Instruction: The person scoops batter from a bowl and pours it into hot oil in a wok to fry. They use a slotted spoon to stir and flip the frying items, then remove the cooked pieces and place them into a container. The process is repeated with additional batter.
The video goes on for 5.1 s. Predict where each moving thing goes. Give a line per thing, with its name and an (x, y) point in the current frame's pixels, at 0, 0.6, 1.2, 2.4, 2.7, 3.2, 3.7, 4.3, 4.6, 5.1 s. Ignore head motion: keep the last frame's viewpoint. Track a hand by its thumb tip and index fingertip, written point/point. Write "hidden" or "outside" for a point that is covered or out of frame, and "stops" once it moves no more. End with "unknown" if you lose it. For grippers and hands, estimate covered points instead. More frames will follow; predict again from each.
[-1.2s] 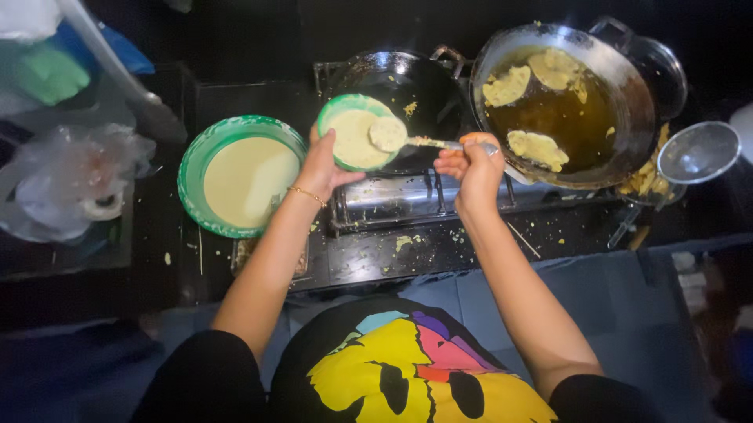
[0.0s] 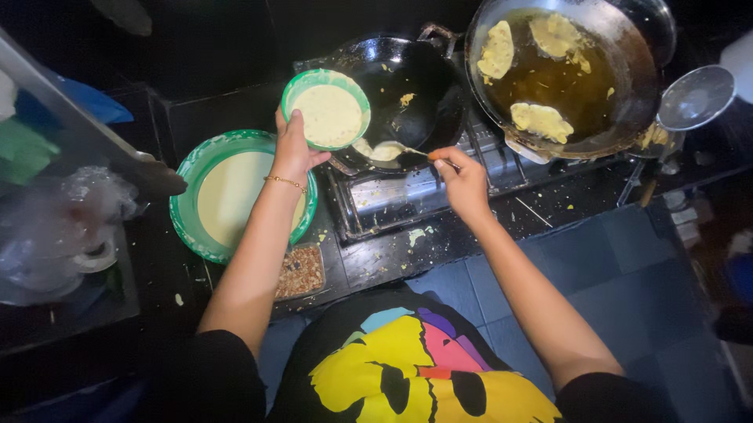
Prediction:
small green batter bowl: (326, 109) (329, 112) (360, 121) (291, 117) (299, 117) (297, 118) (318, 112) (341, 104) (321, 95) (293, 86)
metal spoon with orange-tipped handle: (408, 150) (418, 139) (397, 114) (389, 116) (381, 112) (368, 79) (376, 72) (387, 92) (392, 72) (385, 63)
left hand: (296, 111)/(291, 101) (299, 114)/(293, 102) (330, 120)/(322, 109) (263, 127)/(250, 122) (270, 128)/(259, 122) (269, 129)/(261, 124) (284, 120)/(277, 111) (307, 106)/(303, 97) (288, 99)/(281, 93) (262, 96)/(253, 90)
right hand: (437, 163)/(432, 157) (450, 152)/(444, 146) (433, 115)/(428, 113) (421, 104)/(417, 104) (405, 104)/(400, 105) (383, 85)/(380, 80) (421, 71)/(414, 69) (432, 76)/(425, 76) (441, 59)/(434, 56) (417, 50)/(413, 48)

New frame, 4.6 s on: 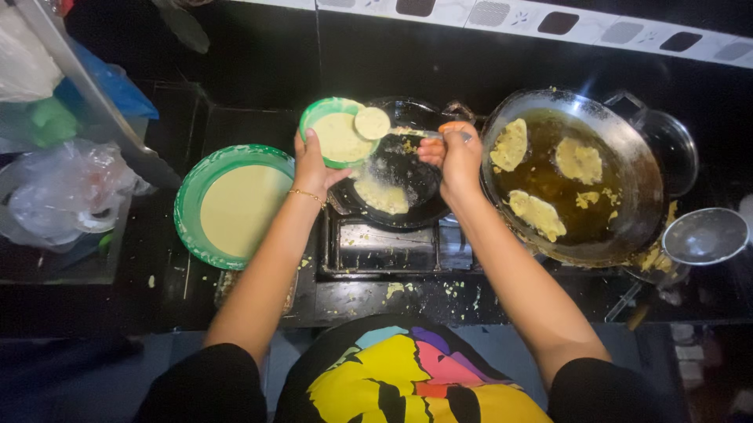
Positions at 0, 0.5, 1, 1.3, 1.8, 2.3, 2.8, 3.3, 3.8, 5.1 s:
small green batter bowl: (340, 133) (318, 119) (313, 116) (317, 118) (328, 121) (369, 134) (377, 152) (380, 155) (389, 165) (329, 117)
metal spoon with orange-tipped handle: (405, 130) (407, 123) (399, 105) (410, 104) (425, 107) (408, 124) (419, 161) (420, 155) (423, 186) (418, 152)
left hand: (308, 128)/(307, 122) (286, 119)/(283, 113) (281, 117)/(278, 112) (285, 118)/(283, 114) (299, 120)/(295, 114) (337, 129)/(335, 119) (349, 146)/(348, 135) (351, 148)/(349, 138) (359, 151)/(360, 144) (301, 113)/(296, 103)
right hand: (450, 131)/(445, 127) (438, 119)/(435, 117) (427, 79)/(425, 89) (440, 65)/(439, 82) (460, 66)/(455, 83) (436, 135)/(431, 134) (464, 161)/(457, 162) (450, 170)/(446, 167) (471, 178)/(462, 181) (441, 155)/(437, 159)

